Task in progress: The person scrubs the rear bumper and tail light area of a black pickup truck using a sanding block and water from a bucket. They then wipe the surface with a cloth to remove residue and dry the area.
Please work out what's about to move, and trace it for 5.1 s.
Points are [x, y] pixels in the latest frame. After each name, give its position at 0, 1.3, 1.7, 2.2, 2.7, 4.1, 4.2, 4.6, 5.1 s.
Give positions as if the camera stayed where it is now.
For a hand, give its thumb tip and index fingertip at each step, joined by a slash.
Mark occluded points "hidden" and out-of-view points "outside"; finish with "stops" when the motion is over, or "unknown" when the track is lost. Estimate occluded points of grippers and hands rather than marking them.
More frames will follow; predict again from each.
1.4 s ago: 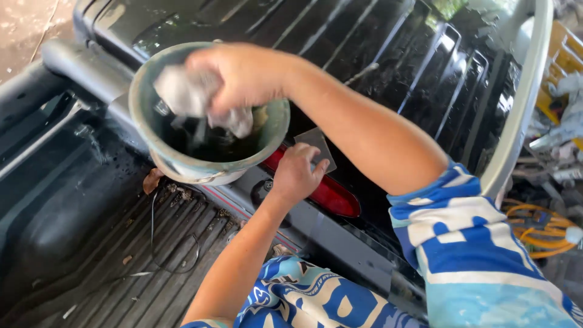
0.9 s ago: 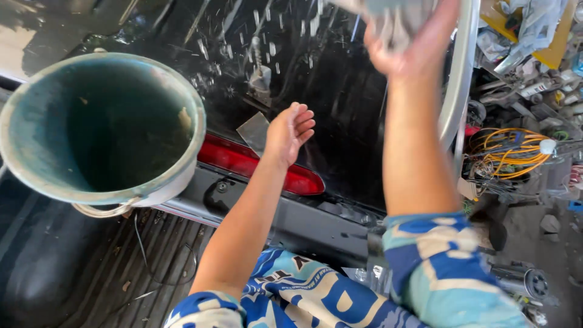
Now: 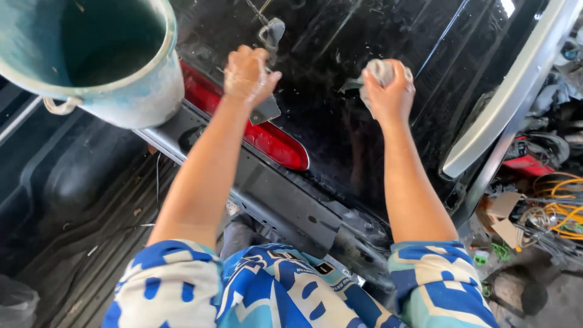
crumpled beige cloth: [381, 76] [397, 98] [384, 94] [383, 90] [393, 89] [338, 79] [287, 78] [371, 68] [362, 71]
dark gray sandpaper piece: [263, 107] [264, 97] [250, 47] [224, 80] [264, 93] [268, 87] [250, 70] [212, 47] [246, 68]
left hand: [281, 77]/[267, 64] [267, 96]/[249, 69] [262, 69]/[255, 66] [275, 81]/[251, 57] [278, 95]/[257, 69] [285, 92]/[253, 71] [272, 83]/[239, 59] [229, 43]/[197, 40] [263, 70]/[231, 58]
right hand: [366, 68]/[380, 64] [380, 109]/[391, 96] [372, 85]/[383, 81] [372, 90]/[386, 82] [380, 91]/[395, 84] [318, 82]/[325, 70] [272, 79]/[277, 66] [344, 73]/[348, 62] [347, 72]/[354, 63]

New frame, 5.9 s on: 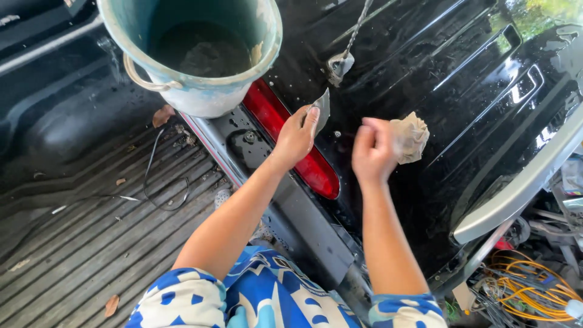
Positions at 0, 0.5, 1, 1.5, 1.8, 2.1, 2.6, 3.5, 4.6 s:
dark gray sandpaper piece: [320, 111] [194, 151] [143, 140] [88, 134] [89, 140] [107, 144] [133, 114] [143, 119] [340, 129]
left hand: [317, 111]/[319, 108] [179, 163]/[188, 153] [130, 149]/[139, 142] [77, 144]/[87, 138] [75, 147]/[84, 142] [91, 153]/[102, 148] [99, 146]/[81, 141] [118, 187]/[105, 177] [322, 229]/[323, 218]
right hand: [365, 126]/[368, 121] [258, 75]/[263, 68] [249, 89]/[252, 83] [259, 88]/[259, 84] [270, 80]/[266, 82] [232, 124]/[228, 117] [126, 104]/[122, 115] [141, 116]/[143, 119] [338, 131]/[334, 125]

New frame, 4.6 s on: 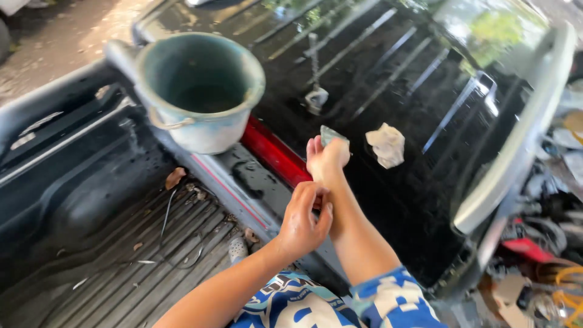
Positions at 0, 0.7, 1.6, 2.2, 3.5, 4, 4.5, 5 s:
dark gray sandpaper piece: [332, 138] [367, 145] [375, 150] stops
left hand: [326, 204]/[325, 191] [363, 179]/[371, 168] [373, 199]/[375, 184] [371, 208]/[374, 196] [370, 206]/[374, 195] [369, 208]/[372, 201] [369, 211]/[368, 203] [389, 230]/[387, 222]
right hand: [331, 139]/[328, 136] [368, 144]/[368, 145] [380, 150]/[375, 147] [380, 152]/[373, 147] [380, 152]/[372, 146] stops

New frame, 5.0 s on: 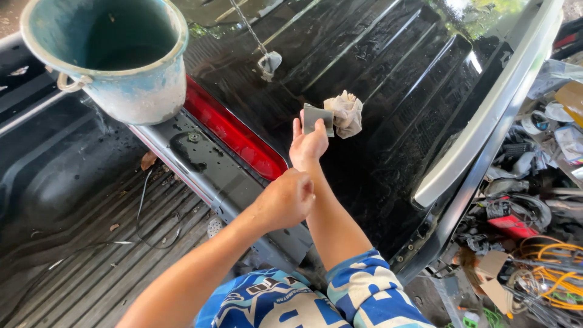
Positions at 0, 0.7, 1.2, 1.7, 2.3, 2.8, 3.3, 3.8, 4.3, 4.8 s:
crumpled beige cloth: [345, 113] [345, 113] [332, 107] [290, 94] [315, 108] [313, 111] stops
dark gray sandpaper piece: [318, 119] [315, 136] [288, 119] [283, 118] [263, 96] [267, 97] [257, 77] [270, 100] [263, 102] [229, 81]
left hand: [310, 198]/[309, 190] [357, 158]/[330, 127] [280, 132]/[271, 127] [304, 138]/[297, 110] [272, 102]/[258, 79] [269, 102]/[265, 77] [269, 89]/[255, 66] [280, 109]/[268, 83] [272, 115]/[262, 87] [250, 90]/[235, 69]
right hand: [322, 119]/[318, 112] [324, 134]/[314, 132] [324, 119]/[335, 107] [285, 98]/[294, 93] [308, 113]/[315, 109] [308, 114]/[315, 108] [310, 116]/[317, 112] stops

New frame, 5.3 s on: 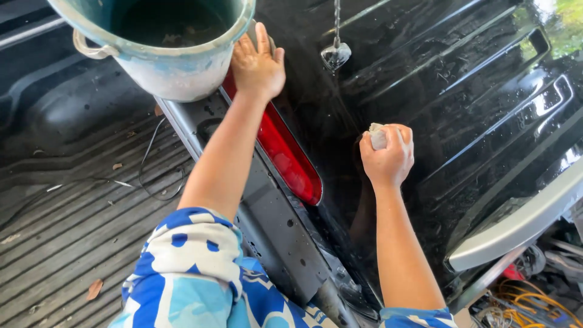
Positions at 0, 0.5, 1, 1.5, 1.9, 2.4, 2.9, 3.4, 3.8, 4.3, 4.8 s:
dark gray sandpaper piece: [260, 41] [283, 65] [316, 121] [331, 146] [330, 131] [317, 88] [315, 46] [319, 69] [314, 64] [346, 102] [354, 90]
left hand: [288, 57]/[265, 28] [304, 82]/[280, 52] [330, 132]/[310, 98] [342, 162]/[334, 122] [343, 146]/[338, 108] [328, 98]/[326, 66] [315, 64]/[328, 43] [324, 82]/[323, 49] [320, 73]/[314, 42] [349, 119]/[352, 94] [361, 112]/[358, 80]

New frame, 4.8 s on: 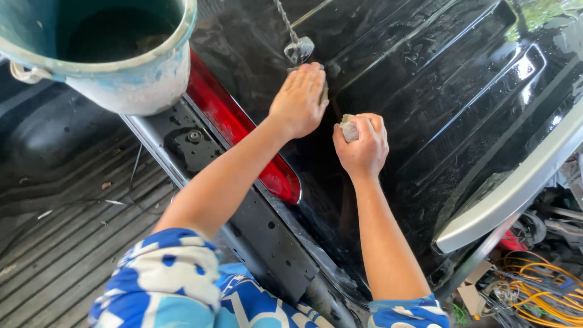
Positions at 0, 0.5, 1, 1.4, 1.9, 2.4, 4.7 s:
crumpled beige cloth: [349, 128] [349, 125] [349, 126] [347, 127] [346, 127] [341, 129] [344, 185]
dark gray sandpaper piece: [313, 84] [324, 83] [315, 95] [305, 92] [299, 118] [271, 117] [295, 161]
left hand: [323, 105]/[316, 73] [342, 93]/[322, 62] [341, 98]/[319, 71] [319, 106]/[312, 75] [311, 139]/[311, 104] [284, 140]/[282, 102] [298, 164]/[294, 162]
right hand: [338, 128]/[349, 124] [337, 125]/[350, 121] [336, 125]/[348, 121] [335, 125]/[346, 121] [336, 125]/[347, 122] [338, 130]/[341, 113] [348, 180]/[354, 181]

